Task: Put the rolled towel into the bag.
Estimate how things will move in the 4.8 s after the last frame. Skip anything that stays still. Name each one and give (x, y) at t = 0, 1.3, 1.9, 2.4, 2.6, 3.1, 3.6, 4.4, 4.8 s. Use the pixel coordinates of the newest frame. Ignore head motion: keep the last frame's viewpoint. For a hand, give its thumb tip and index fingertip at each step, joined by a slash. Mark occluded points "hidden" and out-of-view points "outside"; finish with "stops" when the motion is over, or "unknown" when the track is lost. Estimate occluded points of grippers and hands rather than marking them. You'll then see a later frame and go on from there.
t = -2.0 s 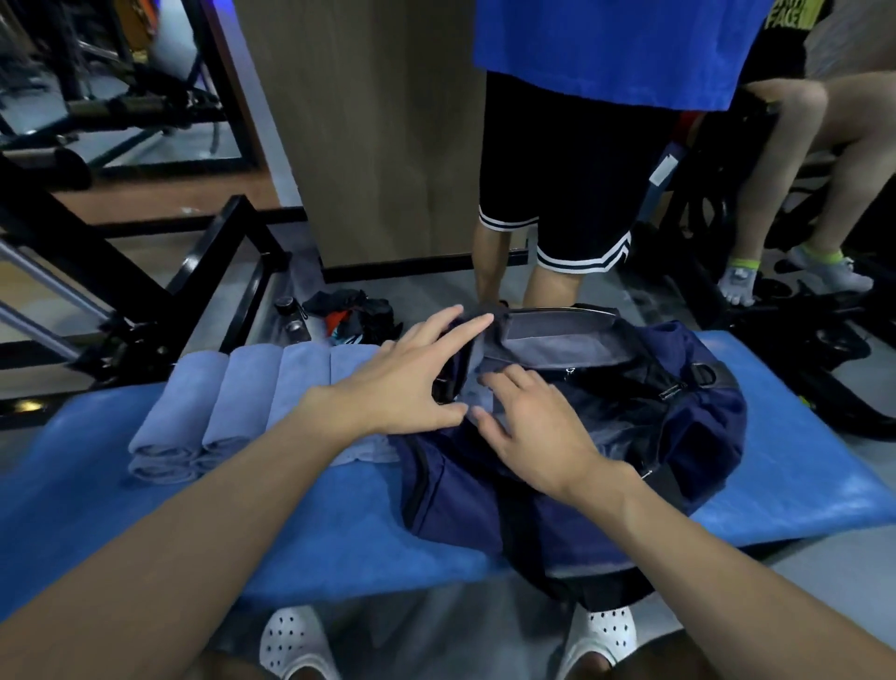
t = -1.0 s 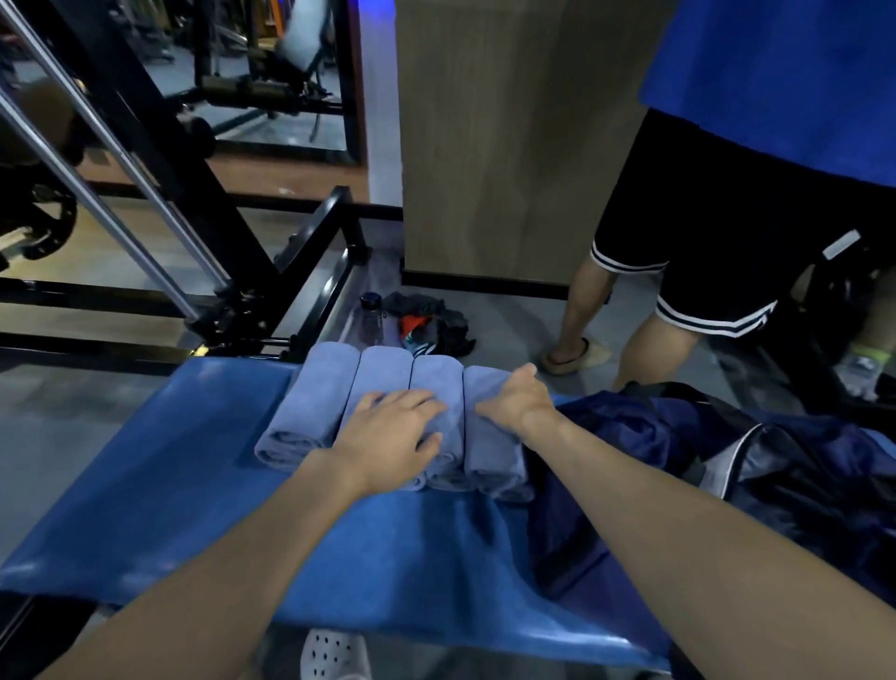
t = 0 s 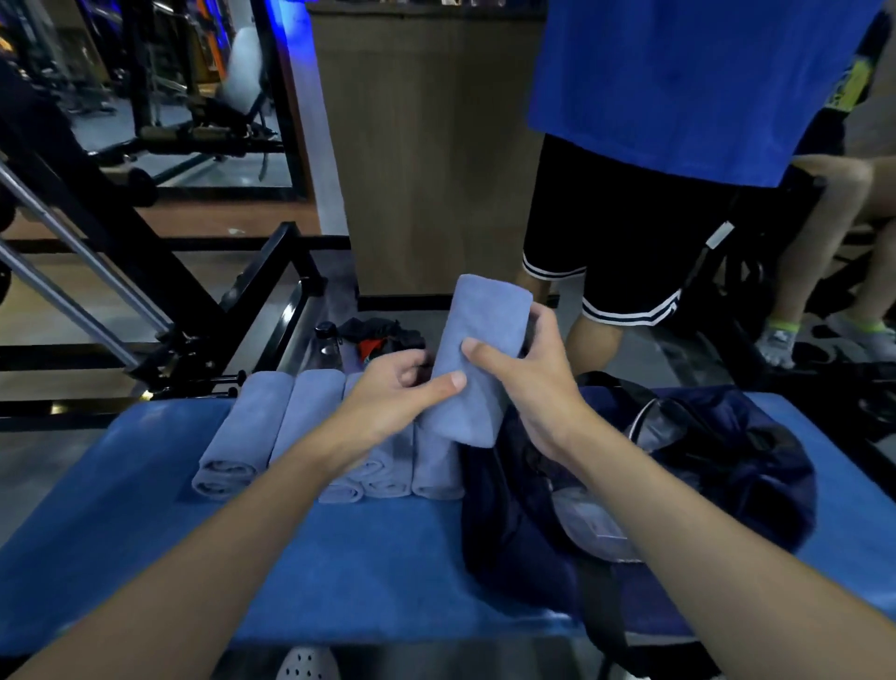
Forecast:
navy duffel bag: (644, 498) (650, 507) (651, 491) (650, 492) (650, 494) (651, 497) (651, 502) (623, 493) (623, 493)
rolled blue towel: (477, 359) (662, 466) (596, 441) (569, 442) (568, 447) (569, 449) (581, 467) stops
rolled blue towel: (367, 442) (367, 442) (367, 442) (367, 442) (367, 442) (367, 442) (367, 442) (367, 442) (365, 420)
left hand: (461, 378)/(461, 366) (592, 411)/(610, 330) (565, 434)/(597, 330) (554, 434)/(583, 330) (553, 437)/(582, 332) (553, 444)/(583, 339) (547, 449)/(576, 351) (338, 422)/(346, 399) (334, 442)/(339, 417)
right hand: (466, 343)/(504, 306) (640, 456)/(667, 402) (580, 426)/(606, 402) (557, 452)/(581, 410) (557, 461)/(584, 416) (551, 477)/(567, 421) (554, 479)/(562, 426) (403, 423)/(405, 408) (350, 419)/(392, 405)

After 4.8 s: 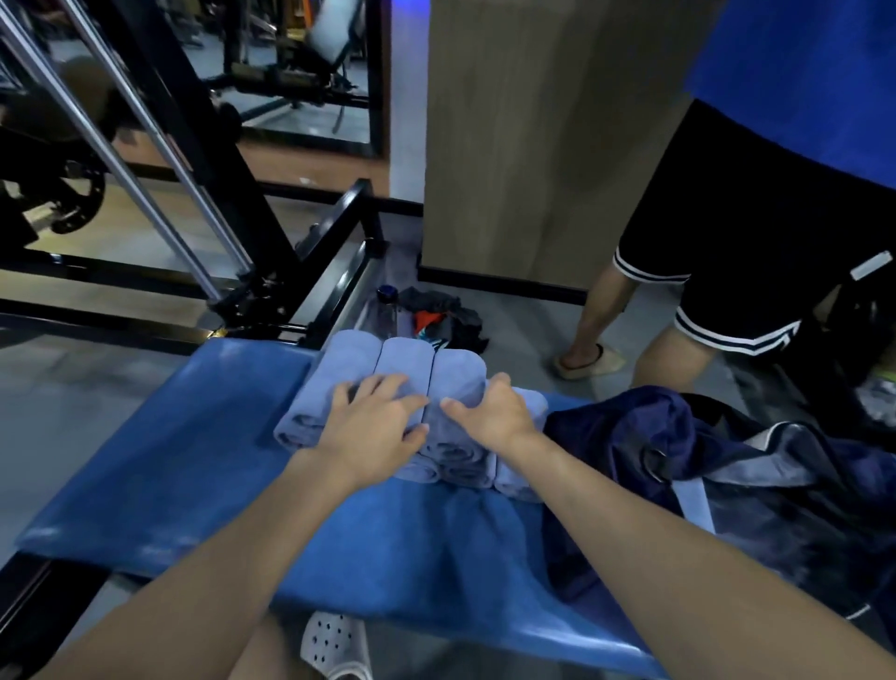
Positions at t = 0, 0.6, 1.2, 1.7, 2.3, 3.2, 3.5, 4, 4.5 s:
navy duffel bag: (728, 512) (728, 512) (728, 512) (728, 512) (779, 566) (799, 553) (790, 552) (784, 554) (775, 553)
rolled blue towel: (455, 401) (476, 388) (750, 416) outside (850, 518) (731, 489) (732, 491) (738, 489) (740, 492)
left hand: (426, 419)/(429, 393) (452, 369)/(437, 345) (744, 381)/(659, 339) outside (778, 436)/(794, 401) (780, 415)/(818, 361) (772, 417)/(810, 364) (773, 420)/(807, 368) (761, 424)/(801, 373)
right hand: (444, 397)/(485, 391) (474, 395)/(522, 348) (759, 431)/(826, 379) outside (838, 480)/(864, 437) (714, 490)/(749, 459) (709, 500)/(748, 462) (699, 510)/(725, 457) (704, 516)/(731, 464)

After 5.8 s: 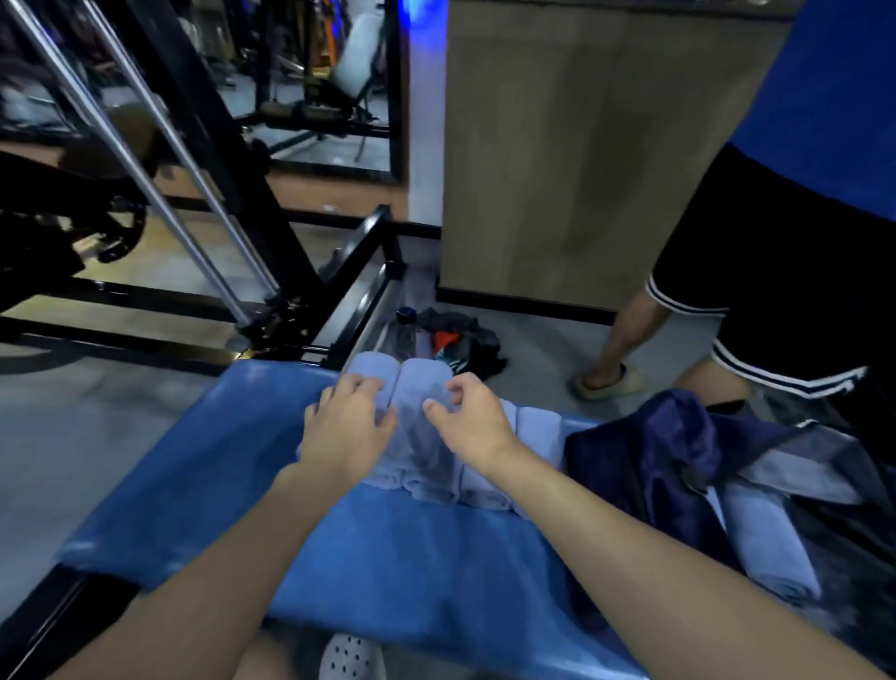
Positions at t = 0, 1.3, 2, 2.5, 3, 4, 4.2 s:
navy duffel bag: (742, 519) (742, 519) (706, 567) (682, 558) (686, 561) (709, 556) (705, 557)
rolled blue towel: (417, 414) (873, 494) (893, 588) (876, 563) (863, 572) (871, 564) (852, 552)
left hand: (391, 405)/(380, 382) (837, 463)/(788, 410) (863, 539)/(870, 513) (841, 516)/(845, 496) (838, 529)/(834, 504) (851, 538)/(858, 527) outside/(837, 526)
right hand: (425, 398)/(445, 384) (869, 513)/outside outside outside/(877, 515) outside/(878, 489) outside outside

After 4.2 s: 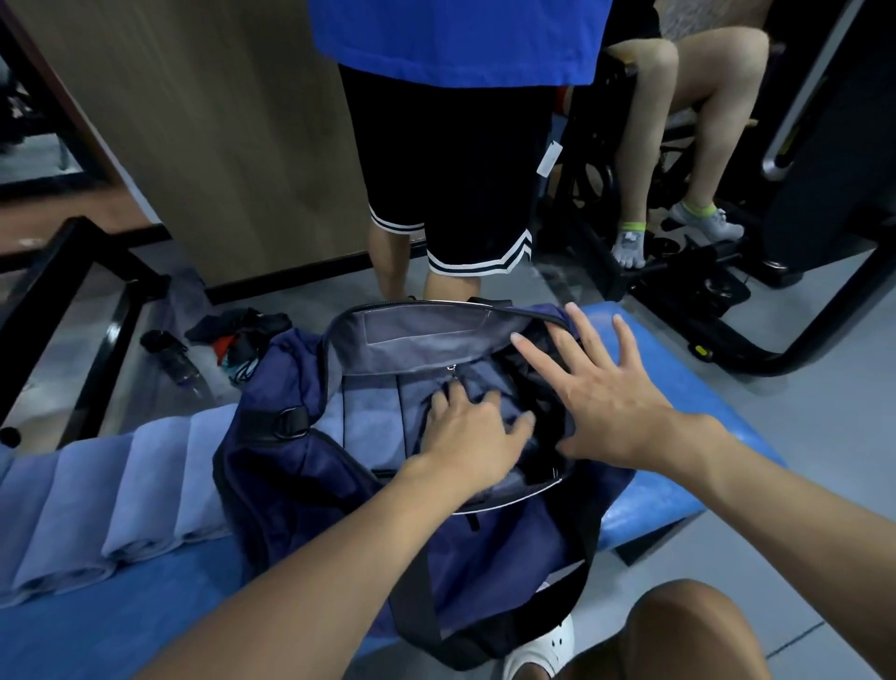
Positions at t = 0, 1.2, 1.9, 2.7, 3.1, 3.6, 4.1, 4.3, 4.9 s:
navy duffel bag: (420, 470) (417, 470) (455, 432) (455, 432) (455, 432) (455, 432) (469, 476) (468, 470) (460, 468)
rolled blue towel: outside outside outside outside outside outside (398, 432) (432, 452) (370, 429)
left hand: (521, 414)/(494, 392) (504, 442)/(496, 389) (230, 433)/(249, 411) outside outside (56, 449)/(76, 438) (342, 389)/(346, 369) (366, 414)/(353, 340) (294, 436)/(299, 309)
right hand: (552, 438)/(523, 324) (556, 456)/(546, 331) (296, 457)/(289, 441) outside outside (63, 412)/(140, 361) (423, 373)/(435, 351) (435, 404)/(439, 386) (359, 395)/(379, 384)

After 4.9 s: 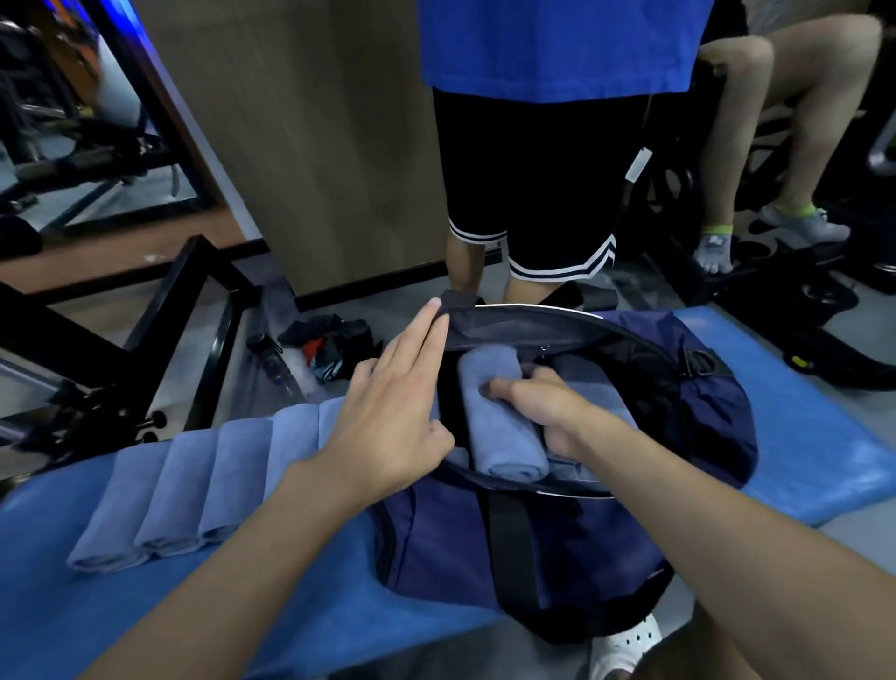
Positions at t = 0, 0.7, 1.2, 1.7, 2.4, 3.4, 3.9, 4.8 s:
rolled blue towel: (500, 414) (444, 413) (426, 392) (417, 402) (444, 432) stops
rolled blue towel: (332, 418) hidden hidden hidden hidden (288, 441) (272, 454) (211, 467)
left hand: (435, 417)/(442, 306) (430, 432)/(423, 310) (428, 432)/(421, 310) (419, 434)/(418, 318) (428, 438)/(410, 328) (269, 503)/(284, 460) (233, 521)/(244, 475) (202, 449)/(195, 435)
right hand: (476, 386)/(490, 379) (414, 396)/(444, 374) (399, 406)/(434, 367) (398, 422)/(424, 366) (420, 435)/(423, 384) (312, 463)/(319, 441) (289, 478)/(294, 447) (222, 465)/(267, 410)

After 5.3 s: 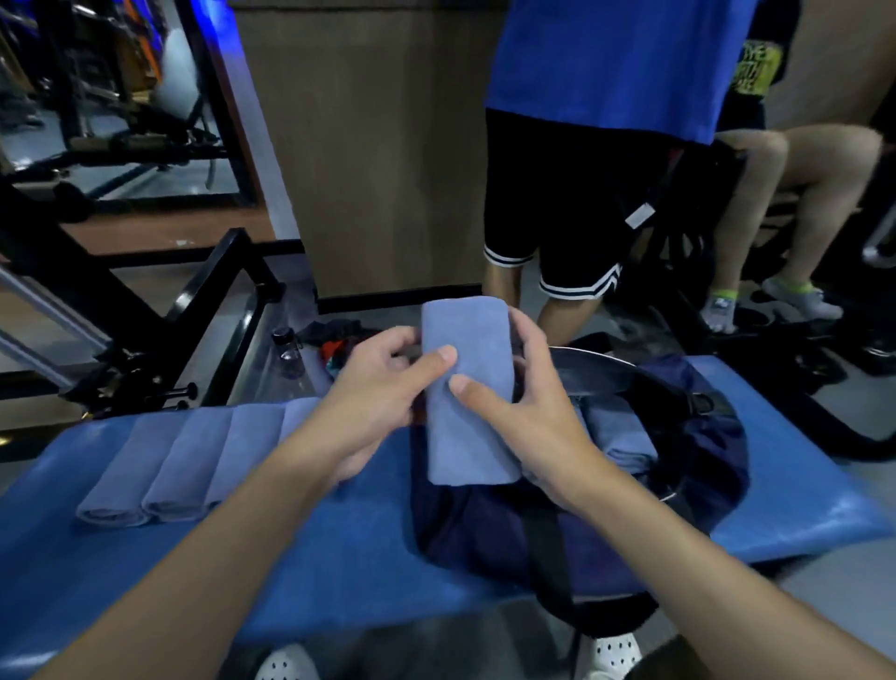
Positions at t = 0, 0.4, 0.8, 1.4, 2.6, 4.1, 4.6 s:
navy duffel bag: (581, 470) (574, 482) (574, 470) (577, 454) (579, 465) (523, 436) (523, 436)
rolled blue towel: (470, 390) (627, 415) (593, 428) (520, 406) (511, 399) (510, 420) (510, 420)
rolled blue towel: (300, 418) (300, 418) (300, 418) (300, 418) (300, 418) (304, 449) (295, 417)
left hand: (450, 349)/(454, 345) (550, 366)/(555, 367) (545, 347)/(568, 304) (493, 349)/(544, 298) (483, 385)/(523, 307) (253, 499)/(252, 472) (262, 402)/(280, 413)
right hand: (453, 381)/(491, 311) (610, 398)/(647, 338) (575, 413)/(595, 363) (503, 393)/(534, 360) (491, 416)/(508, 372) (283, 462)/(315, 445) (279, 448)/(298, 396)

